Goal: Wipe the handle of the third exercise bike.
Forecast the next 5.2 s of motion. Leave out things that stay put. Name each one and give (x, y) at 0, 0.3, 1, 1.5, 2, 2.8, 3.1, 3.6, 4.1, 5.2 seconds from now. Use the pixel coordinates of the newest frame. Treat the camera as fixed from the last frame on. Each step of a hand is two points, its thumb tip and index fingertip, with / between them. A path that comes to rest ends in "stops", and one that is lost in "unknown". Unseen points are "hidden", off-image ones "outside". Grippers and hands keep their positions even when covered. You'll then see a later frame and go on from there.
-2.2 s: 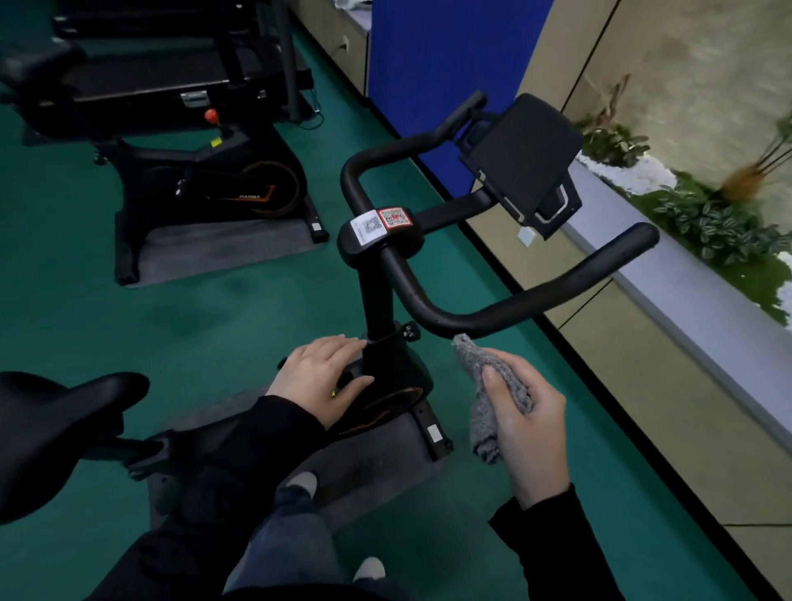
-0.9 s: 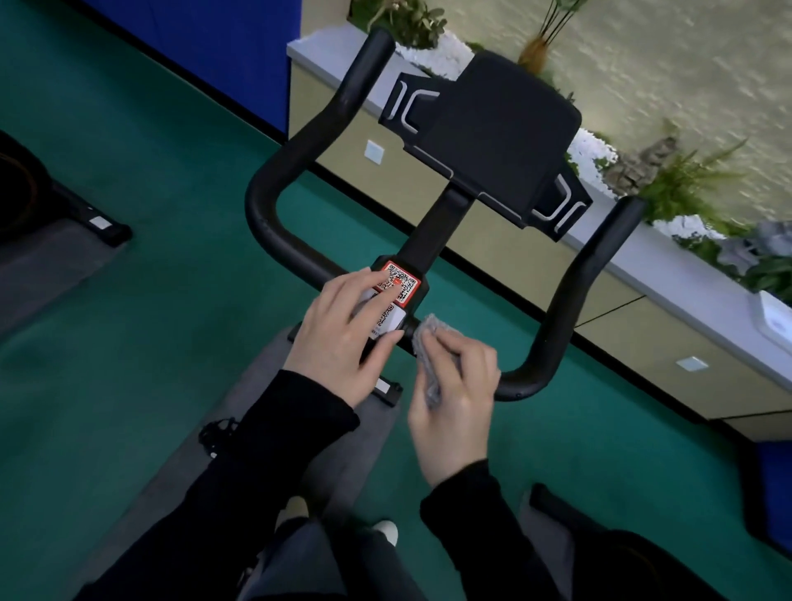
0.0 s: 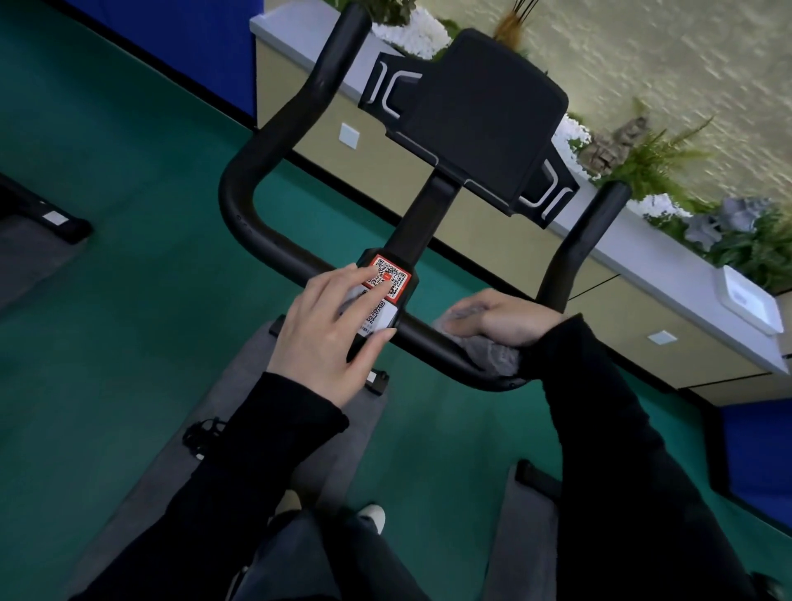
gray cleaning cloth: (484, 348) (485, 348) (469, 465) (378, 387) (390, 397) (481, 421) (485, 420) (541, 378) (506, 348) (511, 342)
left hand: (387, 322)/(380, 283) (385, 324)/(377, 283) (403, 325)/(410, 300) (394, 319)/(409, 300) (392, 318)/(405, 300) (452, 358)/(434, 327) (453, 357)/(435, 327) (455, 357)/(438, 327) (455, 355)/(439, 328) (469, 356)/(439, 330)
right hand: (439, 328)/(433, 333) (441, 332)/(434, 337) (476, 430)/(469, 408) (378, 361)/(373, 342) (395, 367)/(393, 362) (495, 394)/(504, 394) (485, 394)/(496, 397) (528, 371)/(540, 358) (494, 345)/(490, 344) (510, 333)/(502, 342)

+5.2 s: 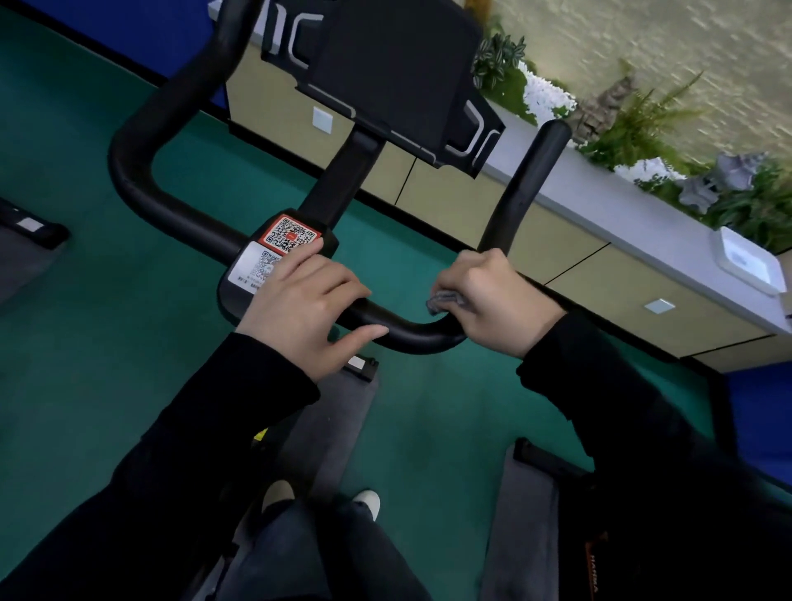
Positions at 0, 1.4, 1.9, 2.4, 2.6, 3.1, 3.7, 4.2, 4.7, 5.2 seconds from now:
gray cleaning cloth: (445, 301) (443, 357) (458, 351) (474, 345) (469, 344) (484, 263) (453, 296) (466, 253) (462, 251) (505, 274)
left hand: (386, 314)/(362, 291) (422, 329)/(399, 317) (422, 330)/(398, 320) (459, 324)/(425, 327) (462, 323)/(427, 327) (456, 323)/(428, 326) (451, 322)/(428, 327) (449, 321)/(424, 325) (448, 324)/(420, 324) (491, 304)/(454, 284)
right hand: (443, 291)/(437, 303) (470, 331)/(460, 313) unknown

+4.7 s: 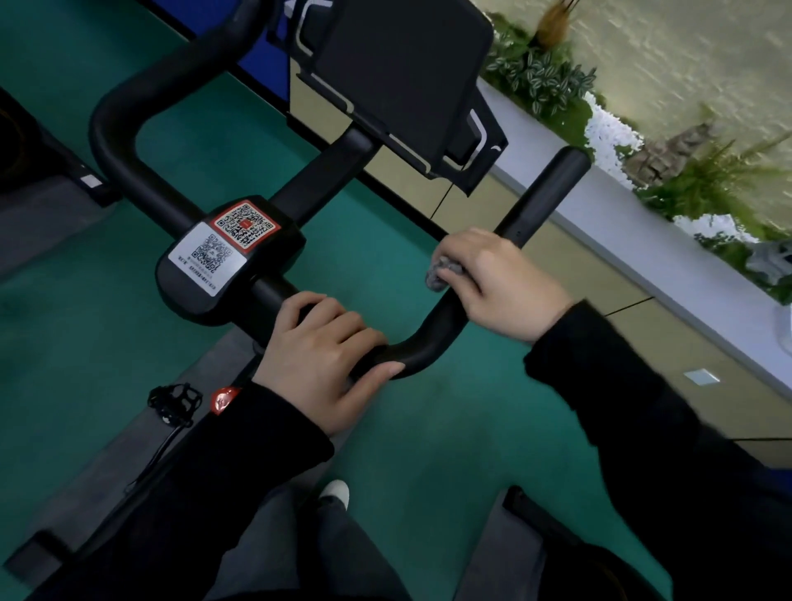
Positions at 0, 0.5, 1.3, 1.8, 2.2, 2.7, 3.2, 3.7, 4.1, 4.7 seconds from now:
gray cleaning cloth: (442, 273) (487, 308) (468, 324) (473, 326) (503, 307) (519, 244) (490, 246) (529, 219) (539, 233) (540, 241)
left hand: (398, 350)/(375, 344) (452, 338)/(424, 307) (451, 341)/(427, 305) (453, 342)/(427, 307) (454, 339)/(430, 305) (481, 312)/(450, 280) (484, 318)/(453, 284) (486, 316)/(450, 288) (494, 298)/(457, 262) (495, 277)/(483, 247)
right hand: (445, 265)/(442, 273) (487, 312)/(498, 289) (483, 302)/(466, 283) (487, 307)/(471, 296) (508, 292)/(506, 289) (511, 255)/(517, 236) (508, 249)/(488, 252) (532, 236)/(528, 214) (528, 241)/(541, 218) (567, 219)/(572, 201)

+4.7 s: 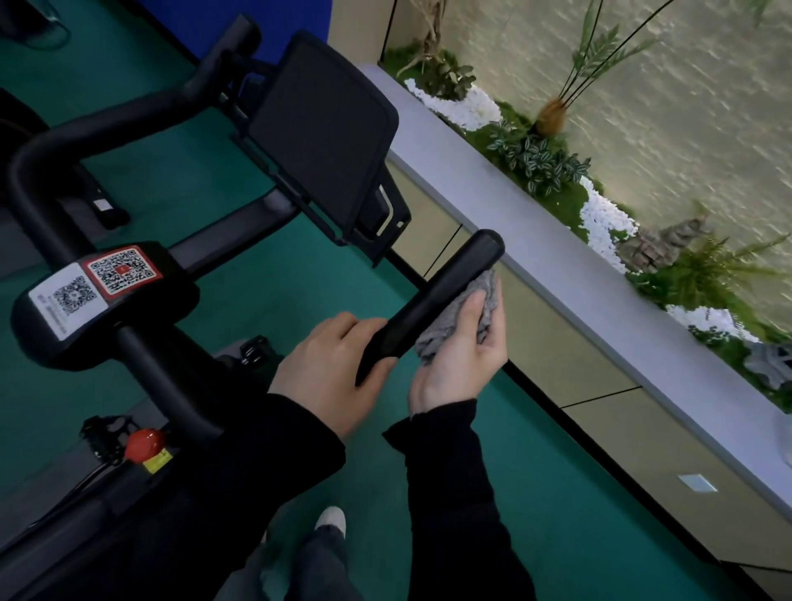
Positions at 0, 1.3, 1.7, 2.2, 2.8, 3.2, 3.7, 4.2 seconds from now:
gray cleaning cloth: (455, 320) (468, 236) (459, 242) (457, 230) (474, 288) (434, 333) (491, 397) (593, 496)
left hand: (394, 353)/(389, 320) (396, 350)/(389, 312) (400, 347)/(391, 307) (395, 359)/(385, 329) (396, 354)/(385, 326) (398, 353)/(384, 327) (392, 356)/(376, 322) (468, 409)/(462, 352)
right hand: (480, 300)/(491, 282) (455, 239)/(445, 252) (436, 256)/(428, 271) (445, 217)/(441, 224) (499, 259)/(493, 237) (452, 304)/(444, 288) (503, 379)/(502, 361) (599, 471)/(603, 457)

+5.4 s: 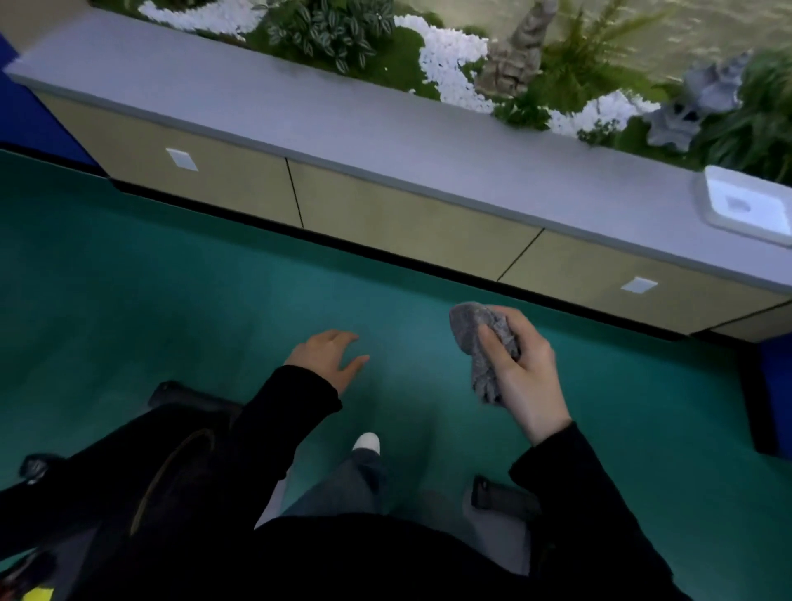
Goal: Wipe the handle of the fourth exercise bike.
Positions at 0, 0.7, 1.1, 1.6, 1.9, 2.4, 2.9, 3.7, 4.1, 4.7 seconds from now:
gray cleaning cloth: (479, 347) (435, 160) (380, 94) (217, 53) (126, 42) outside outside outside outside outside
left hand: (363, 353)/(353, 333) (317, 245)/(297, 240) (300, 184)/(275, 181) (161, 166)/(129, 169) (72, 159)/(39, 168) outside outside outside outside outside
right hand: (478, 326)/(472, 317) (429, 144)/(423, 141) (367, 81)/(362, 81) (200, 41)/(191, 42) (108, 36)/(94, 29) outside outside outside outside outside

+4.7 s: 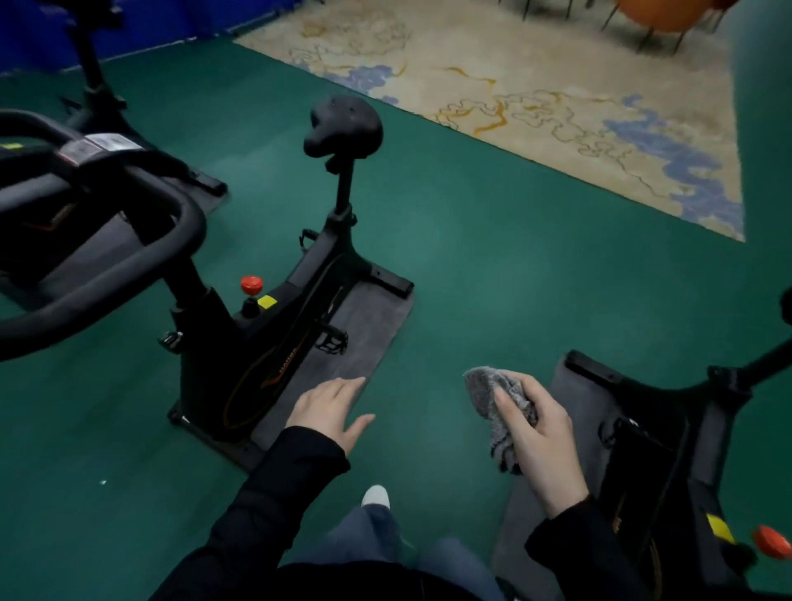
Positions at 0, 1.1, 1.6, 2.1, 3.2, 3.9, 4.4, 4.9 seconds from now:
gray cleaning cloth: (496, 411) (395, 191) (321, 176) (207, 112) outside outside outside outside
left hand: (372, 404)/(362, 365) (329, 290)/(295, 289) (280, 320)/(238, 334) (221, 343)/(179, 368) outside outside outside outside
right hand: (492, 391)/(486, 384) (383, 185)/(375, 183) (306, 168)/(299, 168) (190, 100)/(175, 94) outside outside outside (19, 303)/outside

